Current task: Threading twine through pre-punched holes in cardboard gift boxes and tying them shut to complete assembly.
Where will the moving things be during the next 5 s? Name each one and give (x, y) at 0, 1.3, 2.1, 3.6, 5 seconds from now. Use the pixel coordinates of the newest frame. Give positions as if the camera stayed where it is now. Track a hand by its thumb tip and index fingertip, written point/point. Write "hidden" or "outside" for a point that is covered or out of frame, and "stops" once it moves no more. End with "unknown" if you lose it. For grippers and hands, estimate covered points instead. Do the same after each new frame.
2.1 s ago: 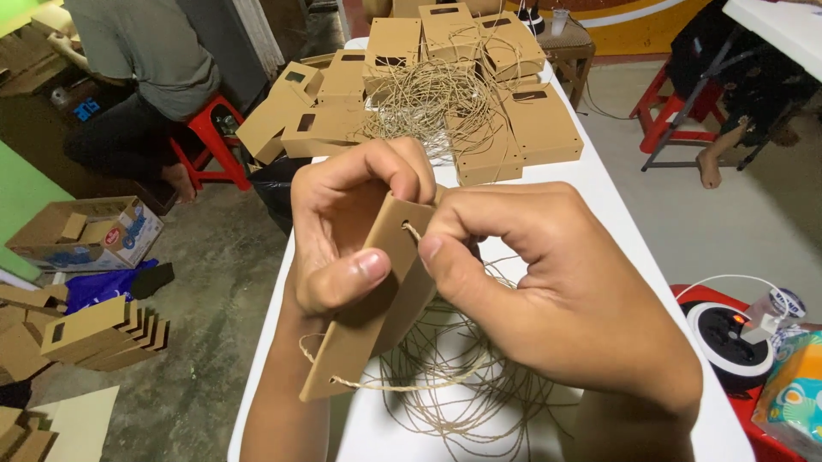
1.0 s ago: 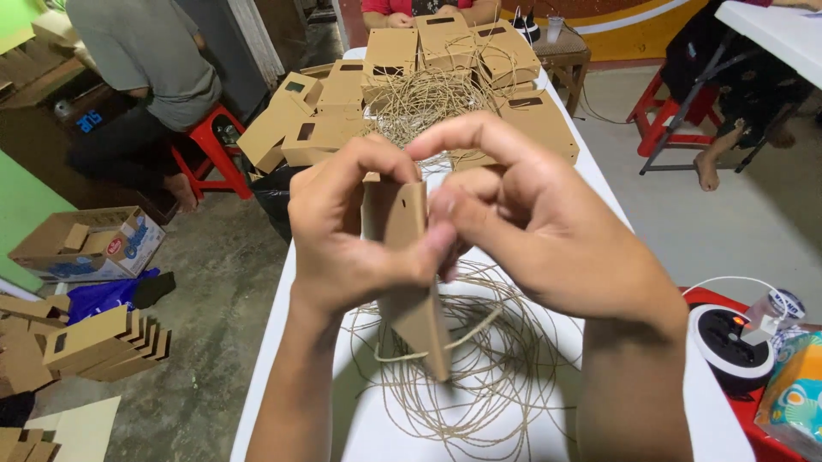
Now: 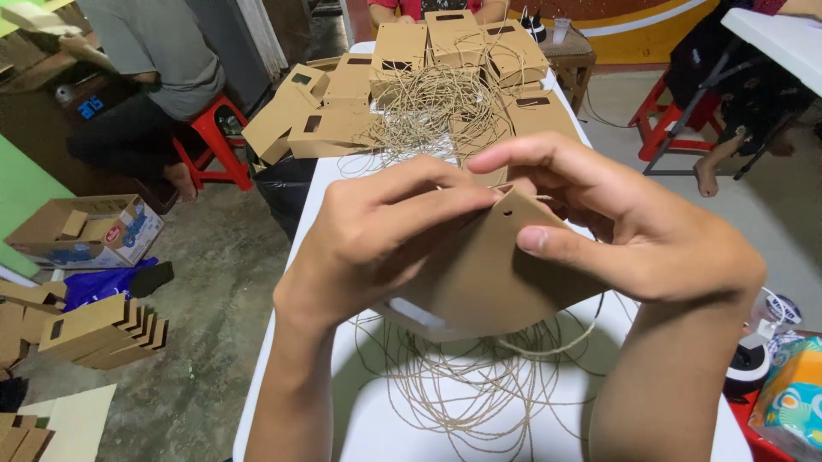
brown cardboard gift box with window: (488, 276) (450, 221) (278, 144) (485, 238) (482, 208)
piece of brown twine: (559, 349) (375, 274) (426, 100) (473, 88) (467, 133)
left hand: (460, 216)/(488, 198) (424, 126)/(418, 170) (122, 80)/(199, 93) (438, 142)/(475, 130) (423, 139)/(456, 109)
right hand: (525, 232)/(476, 165) (520, 118)/(529, 49) (574, 163)/(547, 137) (498, 103)/(478, 118) (475, 116)/(487, 128)

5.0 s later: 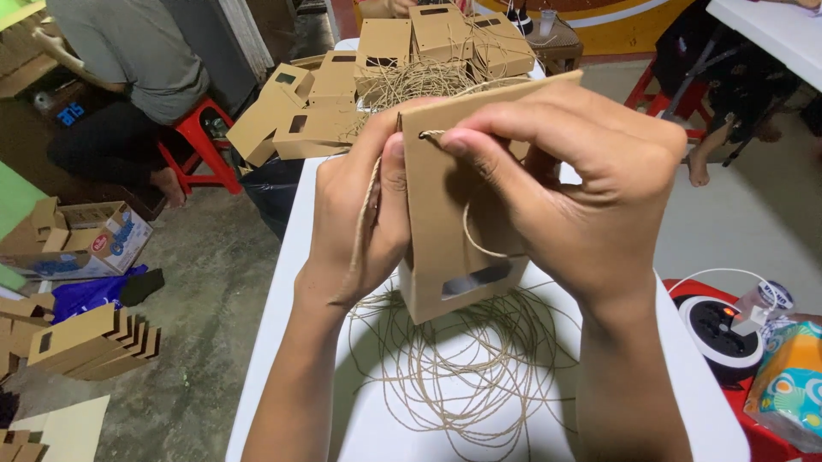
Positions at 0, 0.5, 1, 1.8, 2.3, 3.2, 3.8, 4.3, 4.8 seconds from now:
brown cardboard gift box with window: (462, 212) (479, 217) (423, 244) (508, 257) (469, 260) (495, 292) (502, 311) stops
piece of brown twine: (443, 135) (449, 145) (398, 139) (427, 144) (440, 157) (443, 138) (448, 161) (445, 161) (457, 162)
left hand: (399, 143)/(433, 110) (426, 160)/(435, 74) (413, 131)/(407, 132) (378, 120)/(379, 123) (425, 154)/(423, 148) (409, 147)/(414, 132) (428, 178)/(429, 155) (430, 170)/(421, 167) (425, 177)/(433, 157)
right hand: (450, 118)/(463, 130) (457, 126)/(467, 118) (424, 171)/(441, 114) (494, 182)/(524, 191) (443, 178)/(410, 144) (476, 140)/(469, 144) (462, 159)/(454, 162) (463, 157)/(458, 164) (475, 156)/(471, 170)

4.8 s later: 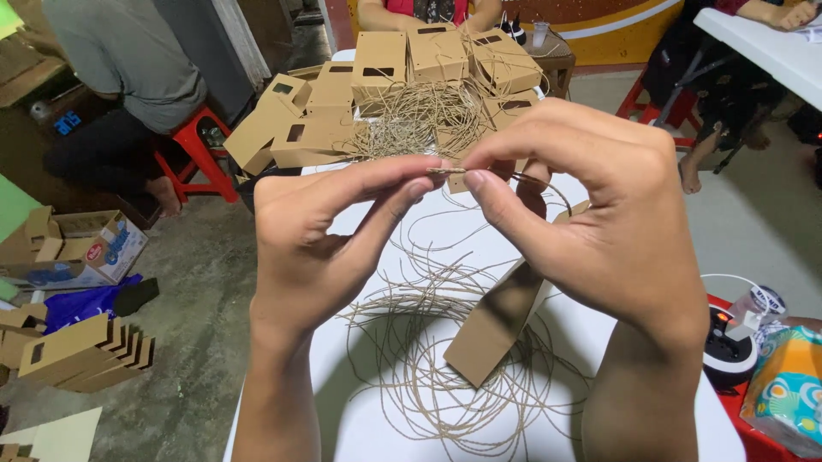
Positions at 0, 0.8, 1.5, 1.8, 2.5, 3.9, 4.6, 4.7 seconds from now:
brown cardboard gift box with window: (501, 318) (484, 314) (480, 313) (441, 303) (472, 305) (516, 275) (535, 318) (538, 312)
piece of brown twine: (456, 171) (424, 149) (426, 155) (402, 181) (444, 166) (453, 156) (477, 173) (481, 183)
left hand: (424, 185)/(433, 166) (385, 150)/(390, 154) (418, 159)/(418, 158) (380, 143)/(393, 109) (427, 186)/(377, 62) (425, 171)/(434, 155) (464, 183)/(462, 186) (476, 199)/(459, 228)
right hand: (474, 165)/(469, 178) (442, 164)/(429, 160) (425, 166)/(422, 152) (413, 174)/(412, 179) (454, 165)/(468, 167) (475, 142)/(514, 110) (489, 141)/(491, 129) (488, 135)/(503, 123)

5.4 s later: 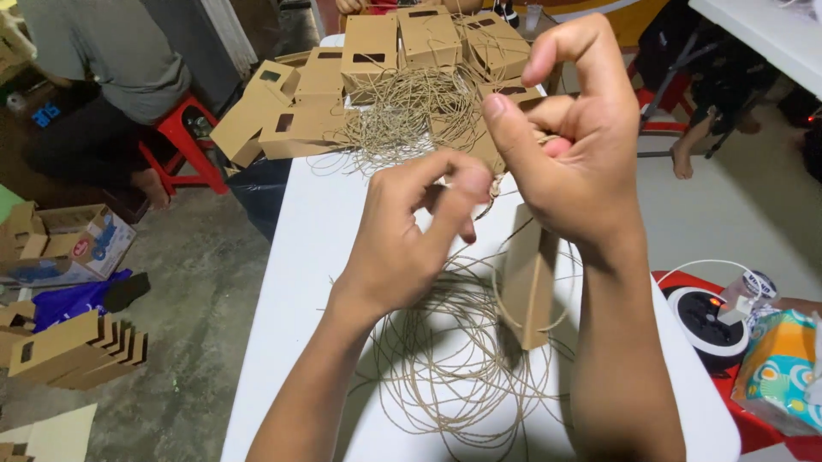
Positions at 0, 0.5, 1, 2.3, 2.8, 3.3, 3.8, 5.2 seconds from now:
brown cardboard gift box with window: (530, 276) (507, 269) (500, 286) (479, 365) (512, 351) (567, 390) (496, 282) (413, 203)
piece of brown twine: (496, 184) (505, 189) (492, 131) (556, 182) (559, 186) (548, 233) (504, 192) (418, 91)
left hand: (473, 178)/(493, 200) (489, 190)/(495, 217) (494, 226)/(496, 166) (533, 223)/(539, 272) (533, 243)/(570, 248) (551, 317)/(551, 302) (446, 168)/(441, 174) (353, 106)/(330, 127)
right hand: (490, 93)/(530, 86) (507, 76)/(556, 84) (526, 83)/(500, 71) (610, 27)/(600, 28) (608, 29)/(602, 28) (527, 97)/(537, 72) (531, 73)/(533, 76) (494, 68)/(486, 73)

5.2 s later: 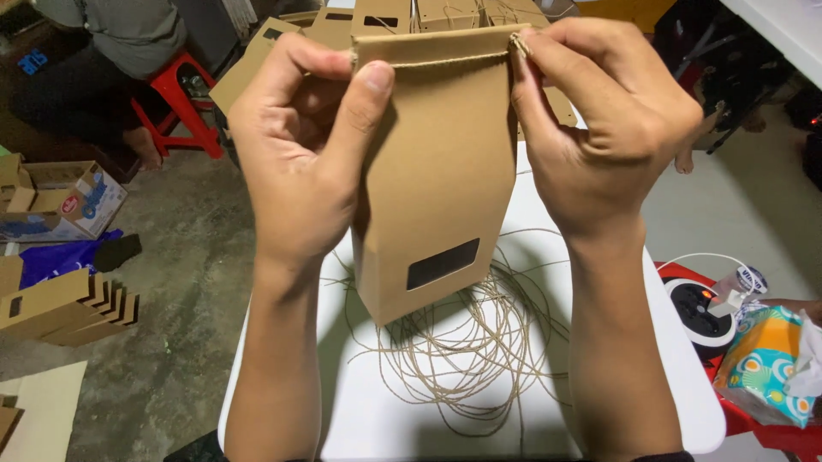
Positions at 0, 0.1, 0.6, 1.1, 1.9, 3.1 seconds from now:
brown cardboard gift box with window: (434, 180) (438, 189) (443, 208) (432, 222) (335, 238) (358, 214)
piece of brown twine: (450, 59) (443, 64) (448, 75) (446, 81) (387, 110) (356, 75)
left hand: (382, 70)/(355, 91) (389, 70)/(363, 91) (417, 79)/(399, 99) (415, 78)/(399, 99) (305, 60)/(313, 86) (219, 91)/(216, 107)
right hand: (530, 40)/(522, 44) (521, 45)/(512, 52) (482, 64)/(487, 66) (482, 75)/(485, 79) (408, 154)/(454, 126) (481, 80)/(482, 77)

